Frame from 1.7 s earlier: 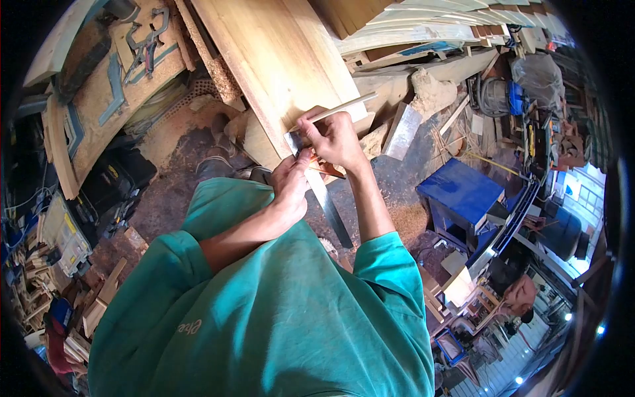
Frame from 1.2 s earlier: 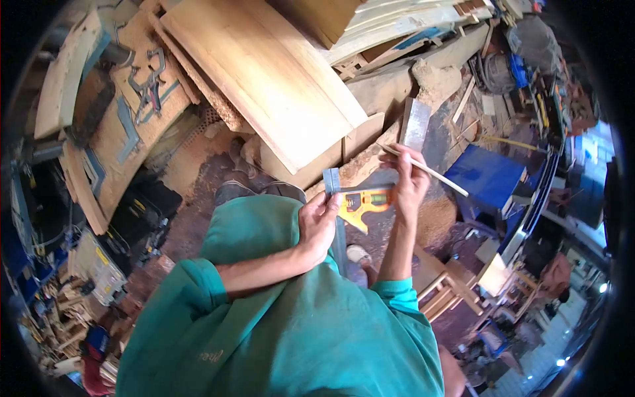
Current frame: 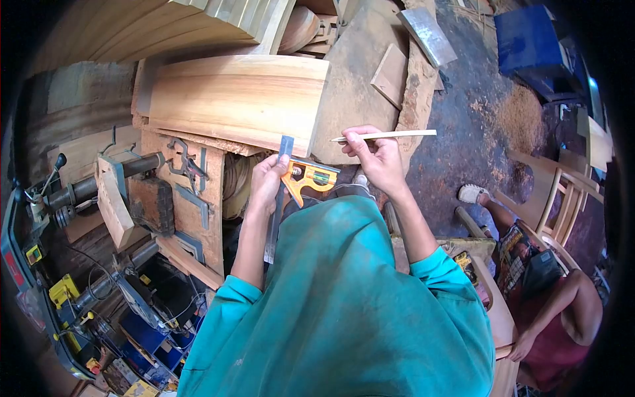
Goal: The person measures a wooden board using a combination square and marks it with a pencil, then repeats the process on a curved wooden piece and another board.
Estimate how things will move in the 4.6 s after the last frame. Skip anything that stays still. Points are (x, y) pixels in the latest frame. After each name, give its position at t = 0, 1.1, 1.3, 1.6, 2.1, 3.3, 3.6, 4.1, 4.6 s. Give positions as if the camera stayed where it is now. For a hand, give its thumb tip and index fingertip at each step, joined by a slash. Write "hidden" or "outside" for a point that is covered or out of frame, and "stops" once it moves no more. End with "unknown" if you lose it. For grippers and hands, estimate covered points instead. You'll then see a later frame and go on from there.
combination square with orange head: (298, 179) (297, 175) (297, 176) (298, 173) (297, 173) (298, 176) (306, 184) (317, 53) (352, 137)
pale wooden pencil: (385, 135) (308, 92) (308, 92) (308, 92) (303, 92) (298, 87) (377, 66) (488, 35) (483, 40)
left hand: (286, 152)/(294, 159) (287, 150)/(296, 158) (287, 149)/(295, 158) (288, 148)/(296, 156) (288, 147)/(296, 156) (287, 148)/(296, 157) (294, 155)/(303, 162) (299, 52)/(306, 51) (334, 135)/(339, 128)
right hand: (350, 134)/(344, 132) (291, 120)/(291, 117) (291, 120)/(290, 118) (291, 118)/(290, 116) (289, 118)/(288, 115) (289, 116)/(290, 115) (335, 71)/(327, 70) (454, 14)/(440, 6) (444, 18)/(428, 8)

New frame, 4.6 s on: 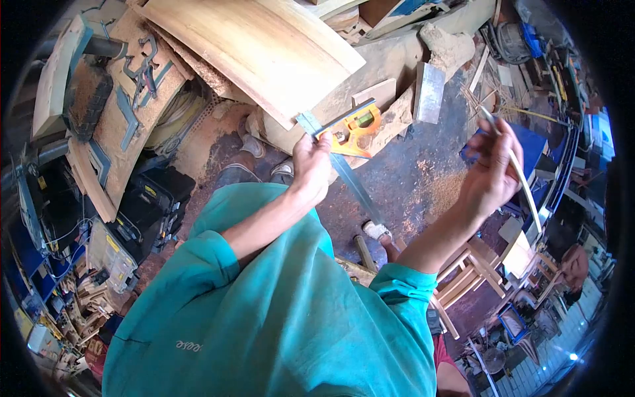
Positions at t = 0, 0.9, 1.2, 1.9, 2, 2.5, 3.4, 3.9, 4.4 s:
combination square with orange head: (340, 142) (331, 135) (332, 133) (331, 134) (331, 133) (332, 132) (379, 94) stops
pale wooden pencil: (515, 166) (338, 57) (316, 50) (312, 51) (308, 51) (335, 45) (456, 79) (425, 60) (370, 21)
left hand: (326, 130)/(333, 126) (315, 108)/(320, 108) (309, 106)/(320, 108) (311, 106)/(320, 107) (310, 107)/(319, 107) (310, 106)/(320, 105) (356, 68)/(363, 72) (356, 69)/(359, 68) (363, 67)/(367, 69)
right hand: (506, 135)/(499, 117) (297, 81)/(301, 79) (288, 78)/(295, 78) (288, 79)/(292, 79) (287, 80)/(291, 80) (306, 65)/(304, 67) (418, 57)/(409, 51) (390, 46)/(383, 43) (341, 39)/(344, 40)

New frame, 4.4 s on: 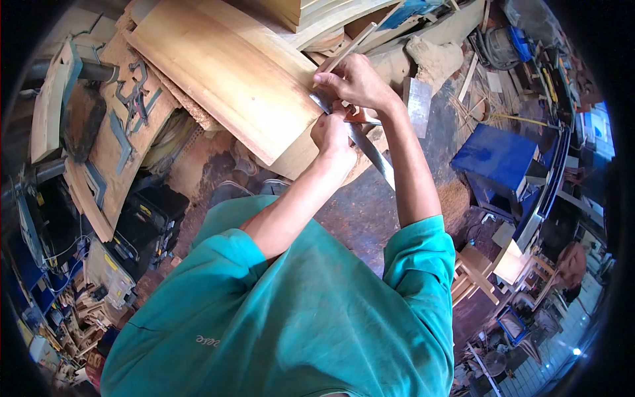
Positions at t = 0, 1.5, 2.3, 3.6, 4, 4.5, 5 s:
combination square with orange head: (357, 128) (357, 129) (357, 126) (361, 127) (346, 136) (351, 133) (320, 85)
pale wooden pencil: (345, 53) (337, 49) (360, 51) (437, 165) (445, 203) (407, 189) (560, 315)
left hand: (340, 98)/(345, 100) (337, 100)/(342, 101) (337, 100)/(343, 104) (323, 69)/(319, 67) (302, 76)/(308, 76) (331, 114)/(373, 87) (339, 82)/(338, 65)
right hand: (316, 75)/(320, 74) (313, 76)/(319, 76) (340, 55)/(336, 55) (402, 143)/(432, 151) (378, 166)/(394, 173) (396, 156)/(421, 174) (564, 289)/(572, 230)

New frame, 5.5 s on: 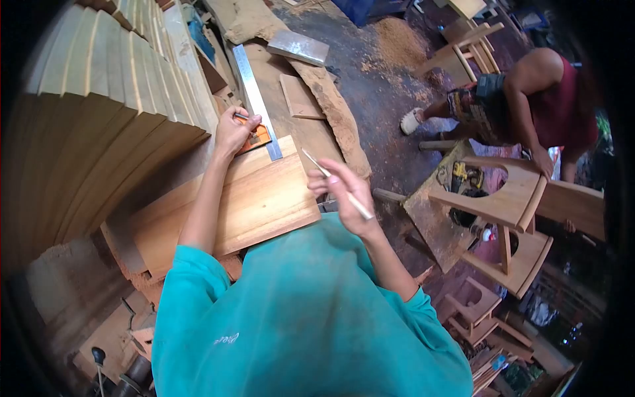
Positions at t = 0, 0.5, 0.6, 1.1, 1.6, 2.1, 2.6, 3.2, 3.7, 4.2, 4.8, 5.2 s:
combination square with orange head: (259, 127) (262, 125) (262, 125) (263, 126) (263, 127) (263, 127) (263, 127) (263, 123) (332, 176) (296, 264) (197, 289) (217, 278)
pale wooden pencil: (338, 186) (312, 206) (305, 207) (301, 198) (299, 194) (300, 193) (301, 193) (351, 194) hidden hidden (345, 182) (356, 190)
light wooden board: (233, 208) (233, 208) (233, 208) (233, 208) (233, 208) (233, 208) (233, 208) (233, 208) (233, 208) (226, 237) (229, 258) (281, 240)
left hand: (261, 115)/(248, 114) (276, 141)/(254, 117) (274, 143)/(253, 119) (275, 144)/(255, 117) (275, 144)/(254, 117) (276, 144)/(255, 116) (276, 144)/(255, 118) (277, 139)/(256, 110) (355, 205)/(331, 149) (321, 266)/(282, 261) (216, 288)/(184, 280) (238, 277)/(206, 266)
right hand: (329, 173)/(326, 161) (299, 188)/(299, 180) (294, 189)/(295, 178) (287, 176)/(289, 170) (285, 174)/(286, 169) (286, 172)/(288, 170) (288, 171)/(289, 169) (340, 164)/(336, 154) (310, 161)/(304, 166) (310, 191)/(310, 184) (329, 171)/(329, 173) (345, 166)/(338, 163)

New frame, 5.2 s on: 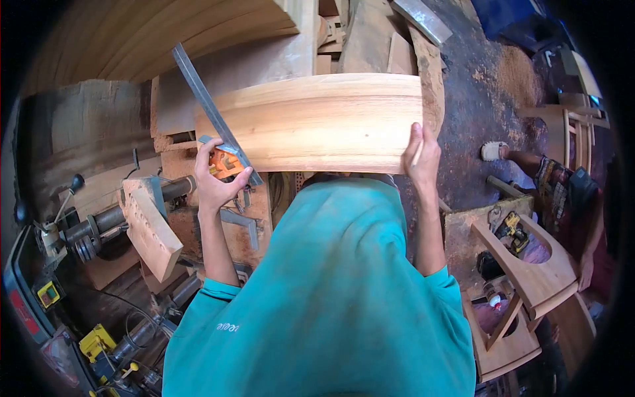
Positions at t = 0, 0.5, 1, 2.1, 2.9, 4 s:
combination square with orange head: (228, 155) (296, 98) (306, 67) (307, 78) stops
pale wooden pencil: (418, 153) (423, 172) (421, 185) (422, 185) (436, 190) (325, 160)
light wooden board: (313, 123) (321, 121) (303, 136) (314, 140) (313, 141) (307, 140)
left hand: (249, 166)/(224, 138) (304, 118)/(296, 82) (314, 85)/(304, 52) (310, 98)/(306, 64) stops
right hand: (419, 121)/(414, 118) (426, 139)/(424, 130) (423, 157)/(424, 147) (423, 158)/(424, 149) (441, 157)/(440, 152) (314, 135)/(316, 127)

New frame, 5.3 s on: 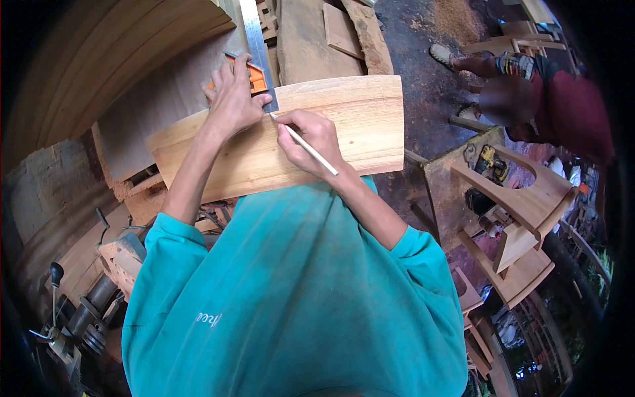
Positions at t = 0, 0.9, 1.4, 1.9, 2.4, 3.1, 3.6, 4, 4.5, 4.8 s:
combination square with orange head: (260, 73) (258, 72) (221, 128) (164, 181) (202, 217) (317, 209) (383, 206) (423, 215) (322, 233) (292, 255)
pale wooden pencil: (306, 146) (427, 122) (423, 107) (394, 71) (421, 108) (422, 168) (416, 229) (457, 228) (335, 123) (175, 78)
light wooden board: (280, 138) (283, 136) (296, 127) (250, 111) (229, 109) stops
left hand: (267, 95)/(249, 56) (266, 94)/(249, 56) (277, 169)/(217, 80) (180, 182)/(146, 171) (224, 215)/(182, 205) (317, 213)/(312, 201) (373, 211)/(348, 179) (426, 233)/(426, 212) (352, 244)/(348, 228) (319, 262)/(316, 246)
right hand: (284, 126)/(284, 121) (407, 91)/(396, 93) (385, 90)/(387, 93) (347, 58)/(348, 67) (400, 75)/(392, 64) (343, 235)/(343, 208) (392, 224)/(396, 214) (449, 230)/(446, 215) (356, 119)/(362, 99) (195, 67)/(197, 60)

